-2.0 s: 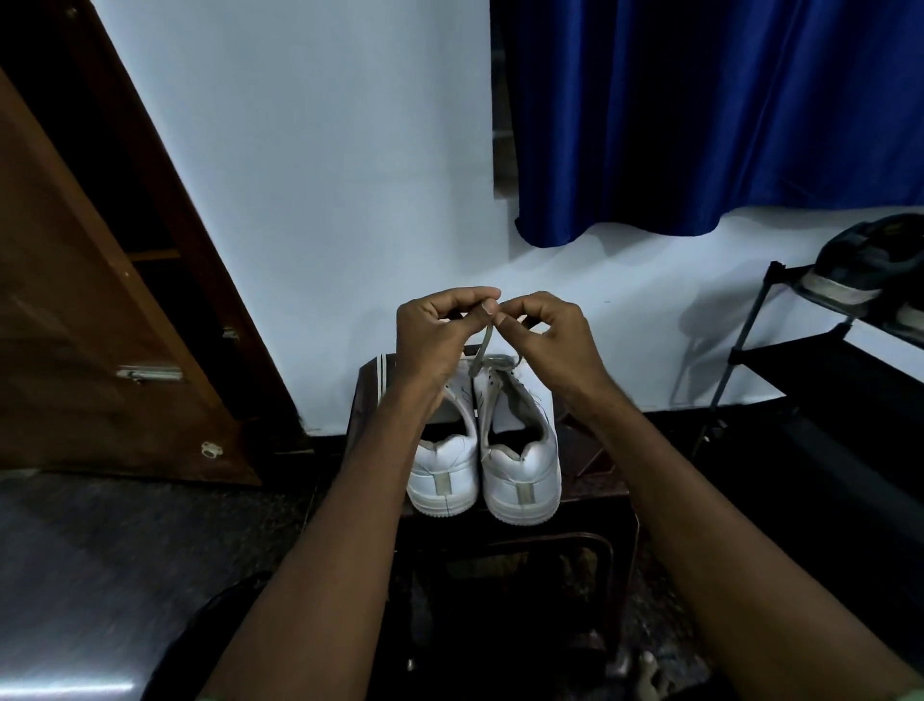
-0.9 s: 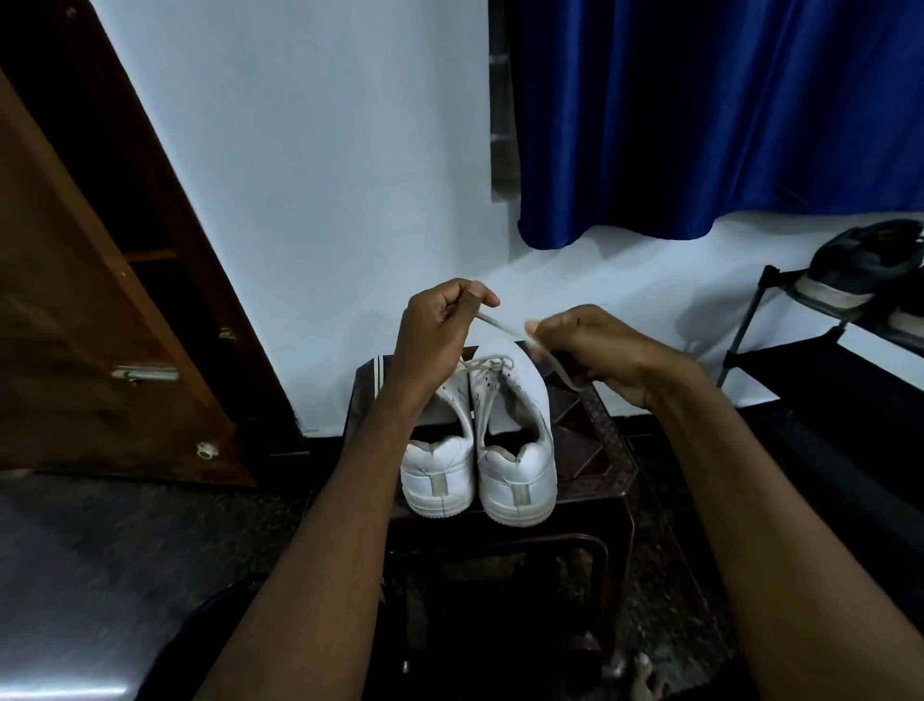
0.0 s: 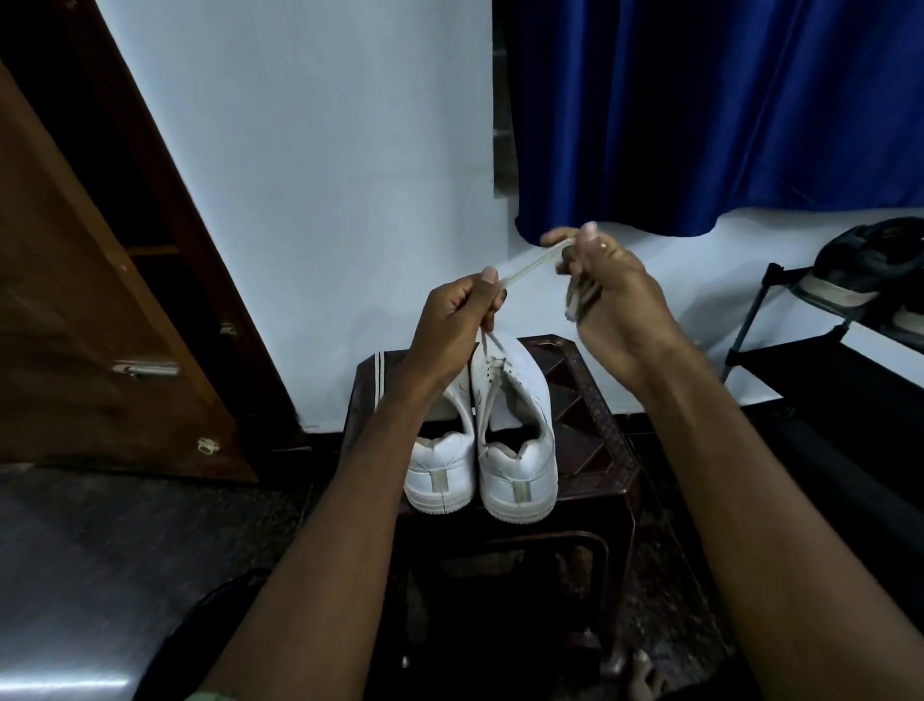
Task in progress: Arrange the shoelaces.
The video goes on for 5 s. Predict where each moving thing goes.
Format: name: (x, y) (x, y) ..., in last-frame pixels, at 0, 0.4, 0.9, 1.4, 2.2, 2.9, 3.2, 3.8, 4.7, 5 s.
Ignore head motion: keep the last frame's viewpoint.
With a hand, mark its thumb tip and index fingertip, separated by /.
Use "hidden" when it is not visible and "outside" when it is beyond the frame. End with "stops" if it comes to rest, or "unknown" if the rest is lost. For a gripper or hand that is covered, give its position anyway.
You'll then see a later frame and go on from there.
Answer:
white shoelace: (531, 264) (552, 348) (519, 332) (526, 333) (542, 369) (547, 367) (532, 349) (533, 356) (534, 377) (520, 371)
left hand: (488, 270)/(495, 315) (553, 360)/(532, 362) (536, 406)/(515, 370) (531, 384)/(513, 370) (511, 296)/(502, 339) (522, 318)/(519, 334) (409, 298)/(408, 304) (448, 310)/(446, 316) (493, 346)/(499, 348) (492, 368)/(507, 369)
right hand: (579, 227)/(562, 263) (552, 275)/(583, 297) (495, 333)/(510, 360) (512, 320)/(512, 357) (533, 323)/(533, 314) (514, 321)/(517, 344) (535, 325)/(528, 340) (536, 339)/(529, 352) (501, 390)/(507, 367) (531, 374)/(539, 387)

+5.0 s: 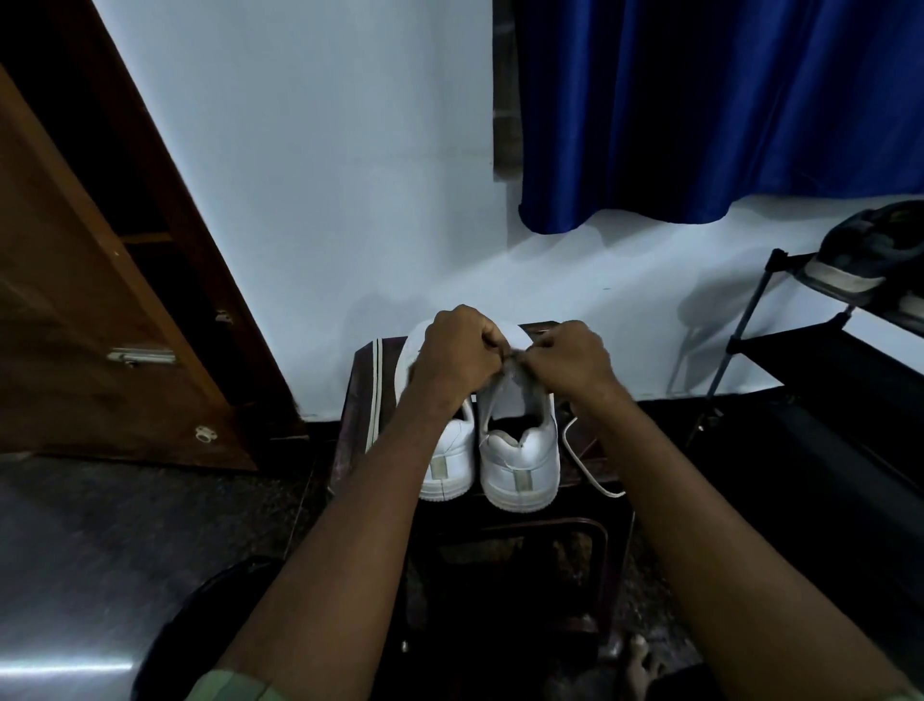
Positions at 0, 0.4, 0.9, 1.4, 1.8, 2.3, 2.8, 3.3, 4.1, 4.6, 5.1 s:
white shoelace: (520, 357) (533, 362) (537, 364) (527, 352) (544, 360) (545, 345) (547, 367) (562, 372) (563, 363) (563, 389) (564, 373)
left hand: (491, 355)/(507, 355) (494, 357)/(507, 362) (502, 358)/(512, 363) (516, 351)/(518, 325) (490, 366)/(491, 345) (488, 344)/(490, 332) (475, 352)/(487, 334) (485, 349)/(483, 318) (519, 368)/(515, 336) (495, 352)/(506, 338) (501, 337)/(526, 318)
right hand: (531, 360)/(539, 374) (541, 384)/(527, 371) (537, 381)/(525, 368) (527, 366)/(524, 369) (576, 327)/(573, 318) (569, 324)/(563, 323) (544, 377)/(550, 379) (569, 321)/(572, 339) (559, 322)/(561, 335) (557, 395)/(568, 406) (562, 345)/(545, 346)

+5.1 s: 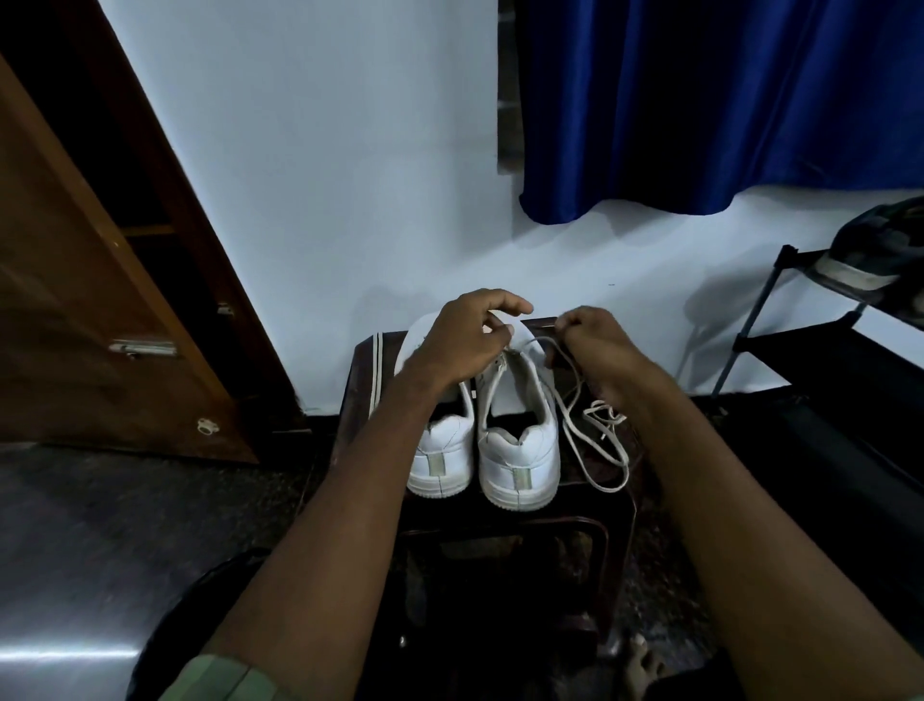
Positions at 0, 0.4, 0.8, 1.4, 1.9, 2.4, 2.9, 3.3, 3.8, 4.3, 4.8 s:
white shoelace: (566, 370) (584, 309) (588, 305) (552, 301) (510, 315) (518, 329) (507, 338) (499, 344) stops
left hand: (502, 332)/(527, 313) (497, 292)/(510, 312) (593, 329)/(584, 345) (472, 262)/(486, 285) (505, 306)/(514, 297) (519, 332)/(500, 294) (477, 357)/(469, 360) (476, 362)/(473, 359) (477, 364)/(473, 359) (472, 359)/(467, 358) (476, 350)/(476, 357)
right hand: (564, 341)/(547, 342) (634, 256)/(644, 246) (589, 279)/(591, 231) (619, 331)/(610, 314) (512, 310)/(503, 323) (517, 319)/(520, 324) (508, 344)/(510, 346) (501, 350)/(501, 355) (512, 351)/(505, 355) (513, 355)/(503, 356) (504, 357)/(498, 357)

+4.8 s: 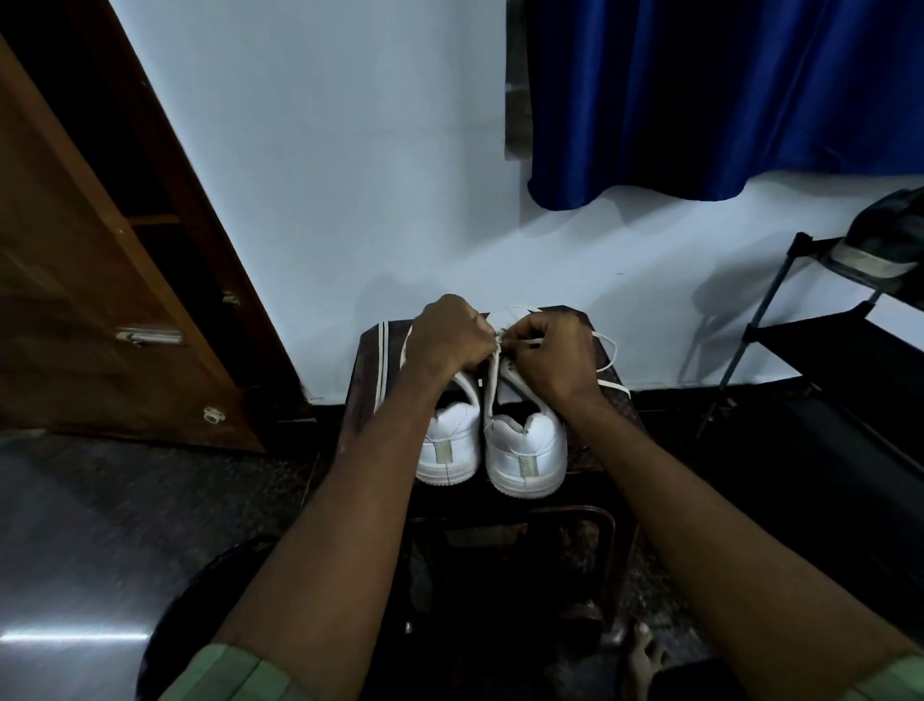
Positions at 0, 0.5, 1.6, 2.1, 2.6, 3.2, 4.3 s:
white shoelace: (510, 337) (514, 326) (513, 320) (507, 323) (489, 331) (501, 336) (525, 311)
left hand: (484, 338)/(483, 345) (432, 270)/(439, 264) (489, 284)/(455, 317) (490, 309)/(472, 306) (486, 277)/(480, 318) (441, 293)/(433, 316) (556, 316)/(551, 303)
right hand: (512, 345)/(506, 345) (560, 282)/(559, 305) (530, 292)/(528, 292) (522, 320)/(513, 307) (502, 358)/(513, 331) (530, 334)/(548, 355) (543, 301)/(540, 294)

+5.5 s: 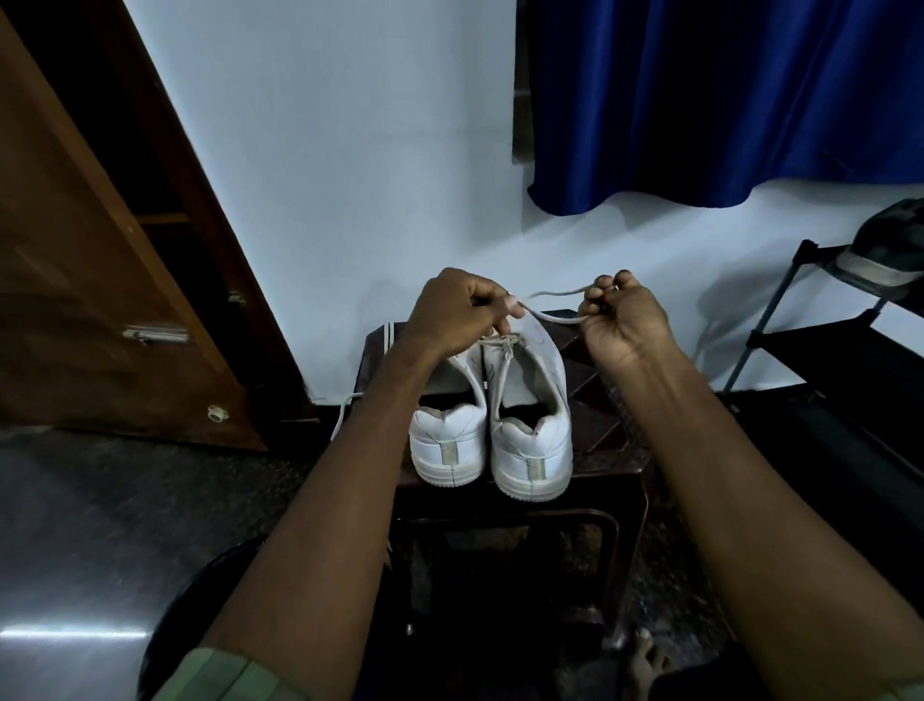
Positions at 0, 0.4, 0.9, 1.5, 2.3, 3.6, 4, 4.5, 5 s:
white shoelace: (531, 309) (535, 307) (520, 313) (519, 331) (510, 338) (493, 330) (506, 336) (514, 336) (518, 328)
left hand: (511, 302)/(516, 314) (519, 294)/(529, 304) (517, 286)/(520, 286) (510, 355)/(499, 350) (479, 349)/(477, 356) (471, 304)/(484, 305) (491, 306)/(509, 315) (488, 319)/(501, 335) (494, 327)/(494, 343)
right hand: (595, 312)/(613, 280) (585, 314)/(603, 282) (530, 292)/(511, 289) (531, 329)/(525, 327) (526, 346)/(516, 348) (506, 364)/(499, 338) (539, 337)/(522, 312) (543, 320)/(530, 314) (554, 301)/(544, 287)

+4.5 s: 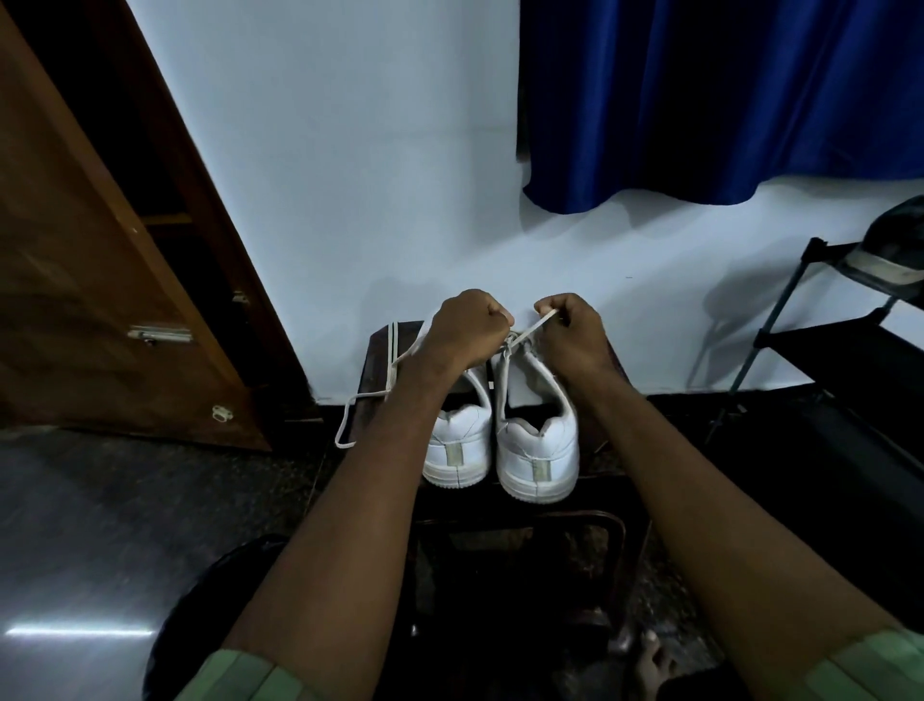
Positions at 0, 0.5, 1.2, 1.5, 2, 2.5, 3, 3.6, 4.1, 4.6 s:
white shoelace: (520, 335) (523, 328) (527, 326) (537, 325) (529, 327) (511, 335) (520, 329) (494, 344) (502, 343) (506, 341)
left hand: (493, 318)/(506, 335) (500, 327)/(500, 343) (498, 327)/(490, 347) (489, 325)/(481, 325) (490, 298)/(454, 316) (496, 262)/(469, 286) (507, 318)/(467, 330) (490, 288)/(463, 296) (465, 332)/(441, 331) (482, 352)/(490, 344)
right hand: (549, 319)/(536, 314) (560, 300)/(550, 286) (541, 282)/(530, 253) (574, 299)/(571, 268) (585, 323)/(571, 278) (533, 322)/(542, 327) (539, 301)/(545, 325) (523, 362)/(515, 326) (541, 355)/(533, 349) (535, 342)/(531, 347)

